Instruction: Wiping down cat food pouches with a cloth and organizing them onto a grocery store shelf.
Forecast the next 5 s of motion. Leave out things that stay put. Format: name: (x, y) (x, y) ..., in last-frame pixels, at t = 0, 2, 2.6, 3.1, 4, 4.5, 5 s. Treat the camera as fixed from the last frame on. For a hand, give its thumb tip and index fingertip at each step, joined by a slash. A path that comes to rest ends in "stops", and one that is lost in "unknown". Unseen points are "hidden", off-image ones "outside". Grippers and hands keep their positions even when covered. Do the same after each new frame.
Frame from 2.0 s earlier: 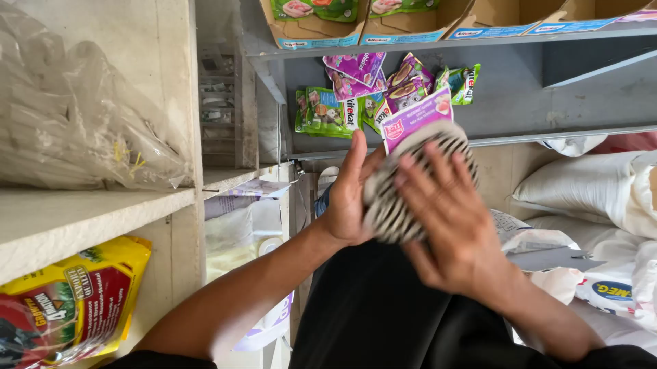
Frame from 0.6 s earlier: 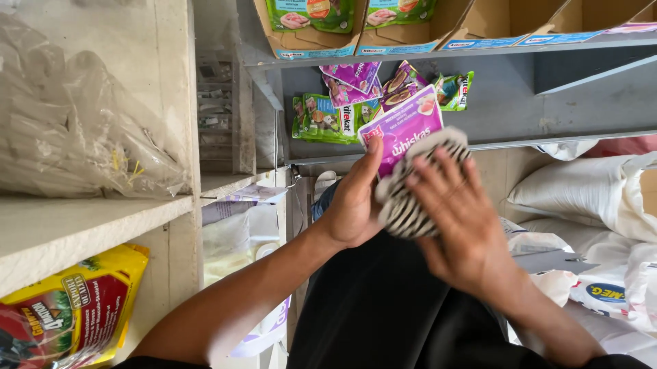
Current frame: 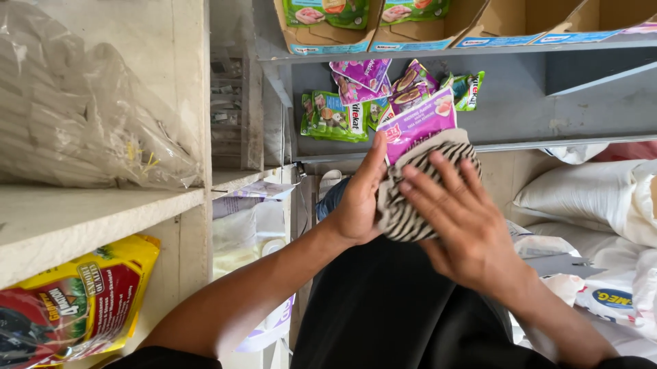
purple Whiskas cat food pouch: (421, 131) hidden (400, 121) (401, 116) (391, 114) (397, 116) (399, 136)
striped wiping cloth: (426, 187) (423, 168) (396, 179) (409, 180) (404, 177) (400, 172) (397, 199)
left hand: (377, 139)/(435, 136) (362, 142)/(408, 133) (346, 140)/(404, 138) (348, 141)/(404, 133) (348, 136)/(393, 132) (340, 144)/(405, 139) (350, 138)/(410, 133)
right hand: (420, 236)/(405, 184) (556, 308)/(502, 299) (384, 238)/(384, 173) (519, 303)/(451, 271) (498, 225)/(543, 230) (390, 220)/(393, 172) (391, 238)/(380, 189)

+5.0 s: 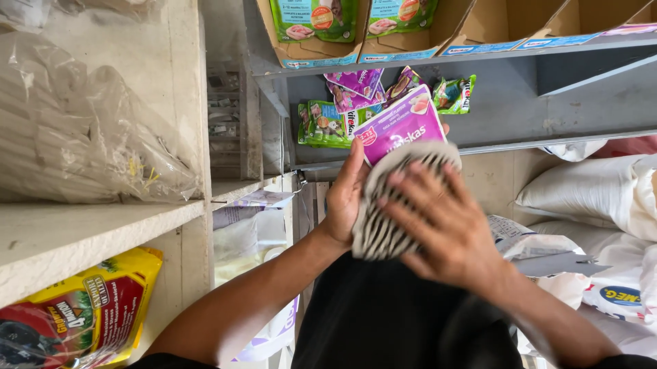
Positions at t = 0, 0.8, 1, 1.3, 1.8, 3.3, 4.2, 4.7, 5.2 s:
purple Whiskas cat food pouch: (403, 137) (387, 133) (389, 132) (387, 136) (388, 131) (397, 135) (398, 126) (397, 138) (393, 136)
striped wiping cloth: (402, 200) (402, 210) (427, 190) (428, 189) (419, 198) (416, 172) (412, 169) (422, 183) (418, 198)
left hand: (355, 142)/(414, 135) (350, 134)/(389, 115) (353, 132)/(406, 118) (353, 135)/(400, 121) (357, 132)/(405, 115) (339, 134)/(411, 138) (339, 140)/(410, 134) (335, 130)/(408, 122) (330, 131)/(401, 116)
right hand: (398, 239)/(385, 191) (402, 251)/(391, 199) (413, 239)/(408, 187) (417, 238)/(410, 184) (423, 239)/(409, 189) (409, 221)/(404, 168) (403, 217)/(401, 161) (423, 230)/(410, 179) (423, 238)/(407, 190)

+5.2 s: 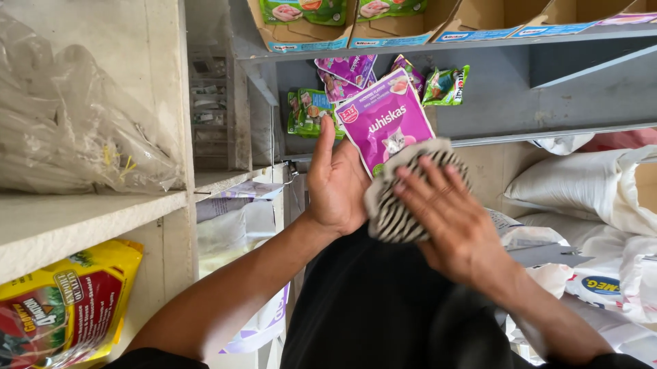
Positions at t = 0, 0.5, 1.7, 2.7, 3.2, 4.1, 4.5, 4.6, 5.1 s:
purple Whiskas cat food pouch: (389, 125) (411, 112) (431, 127) (389, 151) (390, 146) (401, 133) (405, 127) (396, 142) (407, 130)
striped wiping cloth: (414, 191) (403, 162) (468, 150) (419, 154) (421, 152) (420, 152) (413, 184) (427, 157) (423, 169)
left hand: (323, 119)/(398, 104) (337, 132)/(410, 140) (396, 157)/(394, 95) (338, 137)/(413, 132) (345, 134)/(429, 135) (346, 146)/(418, 132) (336, 138)/(414, 139) (340, 137)/(419, 138) (343, 134)/(426, 134)
right hand: (418, 231)/(403, 181) (398, 200)/(395, 142) (437, 168)/(441, 144) (402, 203)/(404, 140) (405, 198)/(407, 138) (400, 206)/(401, 140) (408, 223)/(403, 160) (414, 212)/(416, 147) (421, 214)/(421, 149)

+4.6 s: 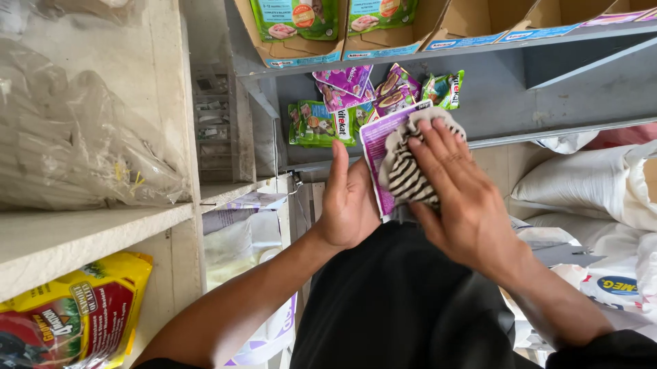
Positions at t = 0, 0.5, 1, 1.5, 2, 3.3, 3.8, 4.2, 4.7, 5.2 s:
purple Whiskas cat food pouch: (388, 147) (398, 134) (409, 133) (420, 122) (402, 128) (405, 119) (401, 132) (396, 130) (396, 134) (394, 119)
striped wiping cloth: (419, 159) (416, 170) (402, 194) (410, 182) (417, 177) (407, 164) (418, 179) (404, 185) (406, 193) (404, 166)
left hand: (335, 144)/(411, 141) (338, 141)/(417, 137) (340, 145)/(412, 143) (349, 144)/(421, 138) (334, 140)/(411, 148) (344, 142)/(418, 139) (333, 141)/(410, 133) (351, 142)/(400, 122) (351, 141)/(404, 124) (341, 138)/(412, 140)
right hand: (410, 212)/(407, 150) (417, 215)/(412, 151) (405, 237)/(387, 178) (407, 226)/(388, 165) (412, 228)/(401, 167) (410, 211)/(398, 149) (409, 226)/(403, 164) (408, 227)/(398, 165) (407, 235)/(395, 172) (401, 219)/(387, 162)

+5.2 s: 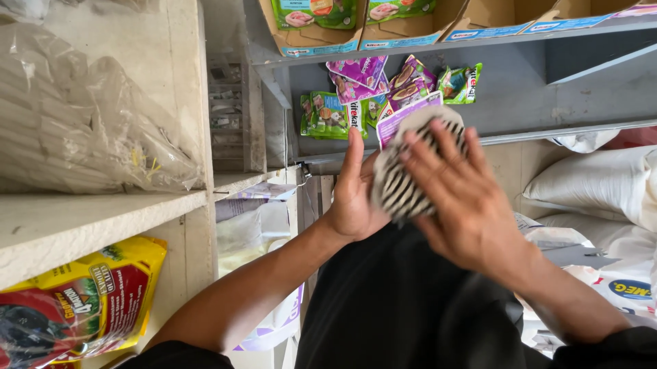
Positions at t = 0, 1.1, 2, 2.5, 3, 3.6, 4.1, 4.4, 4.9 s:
purple Whiskas cat food pouch: (407, 118) (399, 128) (398, 126) (397, 130) (400, 126) (394, 132) (387, 132) (393, 136) (423, 136)
striped wiping cloth: (416, 166) (419, 167) (421, 163) (409, 191) (412, 191) (423, 189) (419, 195) (428, 196) (419, 201)
left hand: (352, 136)/(424, 140) (341, 137)/(414, 128) (350, 131)/(408, 116) (354, 135)/(397, 118) (370, 133)/(421, 115) (361, 127)/(415, 109) (345, 126)/(391, 107) (353, 124)/(411, 101) (365, 137)/(437, 141)
right hand: (411, 220)/(399, 162) (415, 222)/(402, 162) (415, 217)/(404, 158) (412, 234)/(396, 178) (402, 238)/(389, 184) (413, 234)/(404, 181) (423, 236)/(407, 184) (436, 236)/(416, 185) (429, 236)/(415, 190)

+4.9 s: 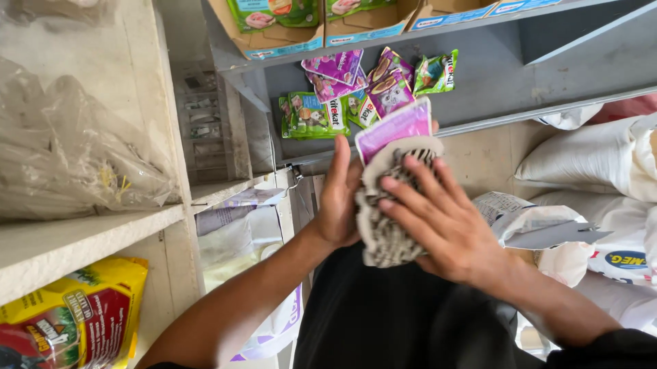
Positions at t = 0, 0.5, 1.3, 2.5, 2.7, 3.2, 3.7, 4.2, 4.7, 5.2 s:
purple Whiskas cat food pouch: (396, 135) (402, 124) (453, 129) outside outside outside outside outside hidden hidden
striped wiping cloth: (398, 201) (404, 173) (471, 174) outside outside outside outside outside outside outside
left hand: (338, 141)/(411, 139) (339, 141)/(417, 135) (394, 141)/(460, 115) outside outside outside outside outside outside (608, 217)/(626, 178)
right hand: (411, 235)/(392, 191) (395, 214)/(392, 159) (423, 216)/(471, 139) outside outside (648, 77)/outside (653, 74)/outside outside outside outside

